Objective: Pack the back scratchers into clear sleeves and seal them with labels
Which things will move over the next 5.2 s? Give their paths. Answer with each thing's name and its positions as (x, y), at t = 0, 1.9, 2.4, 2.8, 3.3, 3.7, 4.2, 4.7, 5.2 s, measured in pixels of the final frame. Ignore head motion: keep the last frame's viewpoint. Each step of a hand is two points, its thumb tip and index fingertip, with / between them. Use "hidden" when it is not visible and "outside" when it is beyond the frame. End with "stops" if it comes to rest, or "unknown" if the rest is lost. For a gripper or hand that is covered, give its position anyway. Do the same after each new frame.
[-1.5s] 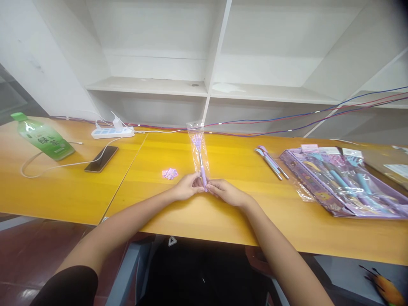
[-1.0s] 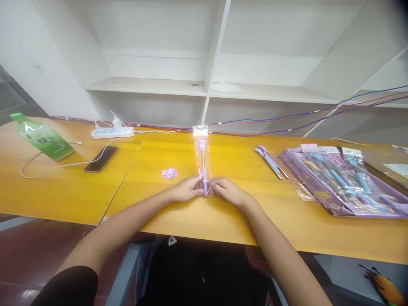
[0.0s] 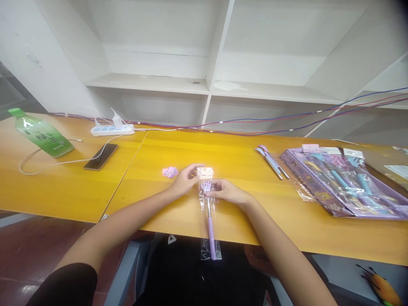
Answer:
purple back scratcher in clear sleeve: (209, 213) (197, 209) (196, 217) (195, 223) (195, 231) (197, 220) (198, 215) stops
pink label: (170, 173) (170, 173) (182, 170) (192, 167) (204, 164) (213, 161) (207, 163) (203, 168) (203, 168)
left hand: (202, 177)/(205, 167) (190, 169)/(196, 163) (194, 176)/(202, 172) (197, 180)/(207, 178) (201, 186)/(210, 184) (199, 179)/(206, 173) (197, 167)/(202, 165) (193, 165)/(202, 166) (191, 164)/(204, 166)

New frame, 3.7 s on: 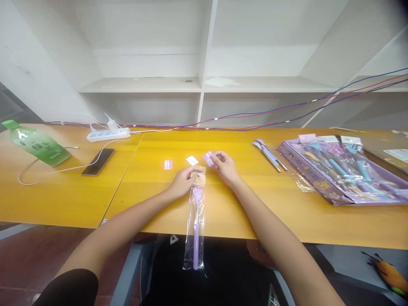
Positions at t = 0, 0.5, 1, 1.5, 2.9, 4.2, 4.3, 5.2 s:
pink label: (209, 159) (203, 161) (199, 166) (199, 167) (196, 176) (199, 174) stops
left hand: (196, 178)/(203, 171) (193, 166)/(199, 164) (189, 165)/(199, 164) (187, 164)/(200, 164) (187, 164)/(200, 162) (199, 175)/(197, 162) (198, 174)/(197, 164) (199, 172)/(191, 169)
right hand: (211, 155)/(214, 158) (205, 162)/(209, 161) (203, 165)/(205, 164) (203, 164)/(205, 164) (202, 170)/(199, 173) (202, 167)/(200, 167) (201, 169)/(199, 170) (196, 174)/(202, 178)

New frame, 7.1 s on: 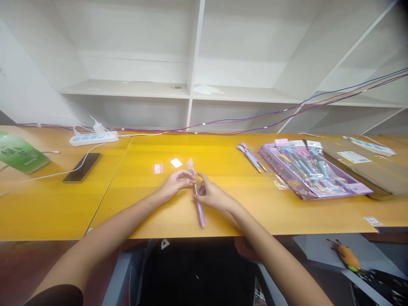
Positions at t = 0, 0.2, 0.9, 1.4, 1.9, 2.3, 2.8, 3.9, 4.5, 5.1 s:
purple back scratcher in clear sleeve: (197, 195) (220, 190) hidden hidden hidden hidden hidden hidden hidden hidden
pink label: (190, 164) (206, 163) hidden hidden hidden hidden hidden hidden hidden hidden
clear plastic sleeve: (274, 173) (274, 173) (273, 171) (280, 169) (184, 156) (183, 159) (186, 160) (190, 162) (192, 161) (194, 162)
bunch of packaged back scratchers: (305, 167) (305, 167) (305, 167) (305, 167) (305, 167) (305, 167) (309, 163) (304, 161) (310, 161) (305, 157)
left hand: (192, 181)/(192, 177) (190, 182)/(190, 180) (189, 184)/(190, 184) (191, 186)/(191, 187) (193, 178)/(194, 170) (192, 174)/(190, 173) (192, 177)/(191, 176) (193, 178)/(192, 177) stops
right hand: (193, 197)/(195, 174) (220, 193)/(216, 179) (267, 176)/(271, 174) (281, 173)/(282, 171) (193, 180)/(185, 168) (245, 152)/(243, 147) (296, 168)/(299, 165) (305, 176)/(313, 164) (306, 177)/(318, 164) (297, 171)/(310, 160)

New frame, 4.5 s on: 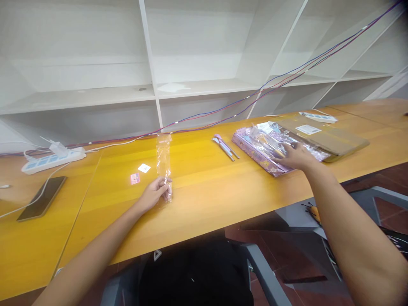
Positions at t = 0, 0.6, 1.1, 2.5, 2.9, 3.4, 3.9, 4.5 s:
clear plastic sleeve: (164, 167) (167, 167) (170, 165) (172, 164) (172, 166) (168, 172) (160, 173) (174, 169)
bunch of packaged back scratchers: (274, 143) (270, 139) (286, 119) (284, 136) (283, 145) stops
left hand: (171, 184)/(171, 182) (172, 184)/(171, 184) (171, 184)/(171, 183) (168, 186)/(171, 187) (170, 186)/(172, 188) (171, 187)/(171, 187) (171, 186)/(169, 181) (174, 195)/(170, 173)
right hand: (274, 157)/(281, 144) (266, 154)/(275, 142) (286, 141)/(299, 138) (271, 142)/(264, 143) (253, 138)/(246, 133) (219, 143)/(216, 146) (195, 151)/(198, 158) (177, 161)/(182, 167)

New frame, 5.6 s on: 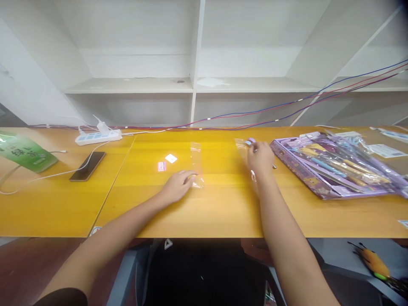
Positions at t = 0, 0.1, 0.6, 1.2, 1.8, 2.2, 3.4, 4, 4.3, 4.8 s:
blue telescopic back scratcher: (250, 144) (254, 149) (260, 153) (205, 156) (200, 170) (223, 155) (216, 159) (210, 160) (210, 165) (200, 170)
blue handle grip: hidden hidden (256, 151) (201, 161) (192, 170) (194, 171) (188, 176) (187, 173) (185, 171) (180, 173)
left hand: (193, 178)/(197, 176) (190, 176)/(195, 173) (189, 178)/(195, 175) (194, 176)/(193, 169) (194, 177)/(195, 169) (189, 175)/(193, 172) (188, 178)/(191, 176) (188, 175)/(190, 174) (183, 169)/(185, 171) (173, 166)/(176, 170)
right hand: (250, 148)/(247, 149) (259, 151)/(258, 150) (257, 158)/(263, 156) (201, 159)/(198, 167) (193, 171)/(193, 175) (223, 147)/(217, 154) (215, 155)/(211, 162) (223, 147)/(215, 156) (225, 148)/(226, 156) (213, 156)/(216, 164)

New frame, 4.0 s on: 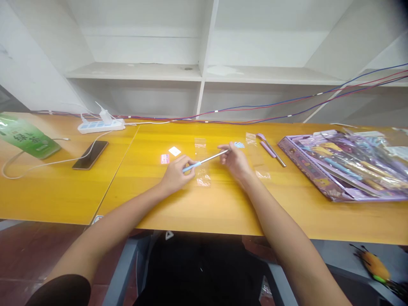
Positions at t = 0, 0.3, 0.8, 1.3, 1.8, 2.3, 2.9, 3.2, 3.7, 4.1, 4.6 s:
blue telescopic back scratcher: (217, 155) (216, 160) (207, 164) (203, 167) (207, 163) (201, 164) (202, 163) (217, 165) (219, 169) (197, 165) (197, 168)
blue handle grip: (191, 167) (189, 165) (184, 166) (186, 169) (190, 166) (189, 164) (167, 164) (156, 164) (138, 163) (161, 166) (188, 168)
left hand: (193, 169)/(195, 168) (187, 163)/(189, 165) (177, 159)/(181, 163) (180, 162)/(183, 168) (193, 168)/(190, 165) (190, 164)/(186, 163) (169, 165)/(166, 165) (140, 166)/(135, 168) (132, 164)/(130, 168) (172, 165)/(173, 168) (178, 169)/(180, 173)
right hand: (231, 141)/(222, 150) (233, 143)/(233, 151) (220, 151)/(221, 159) (209, 157)/(215, 165) (216, 153)/(220, 156) (206, 163)/(208, 165) (229, 163)/(233, 167) (285, 165)/(293, 173) (291, 169)/(296, 179) (218, 165)/(214, 168) (210, 169)/(208, 172)

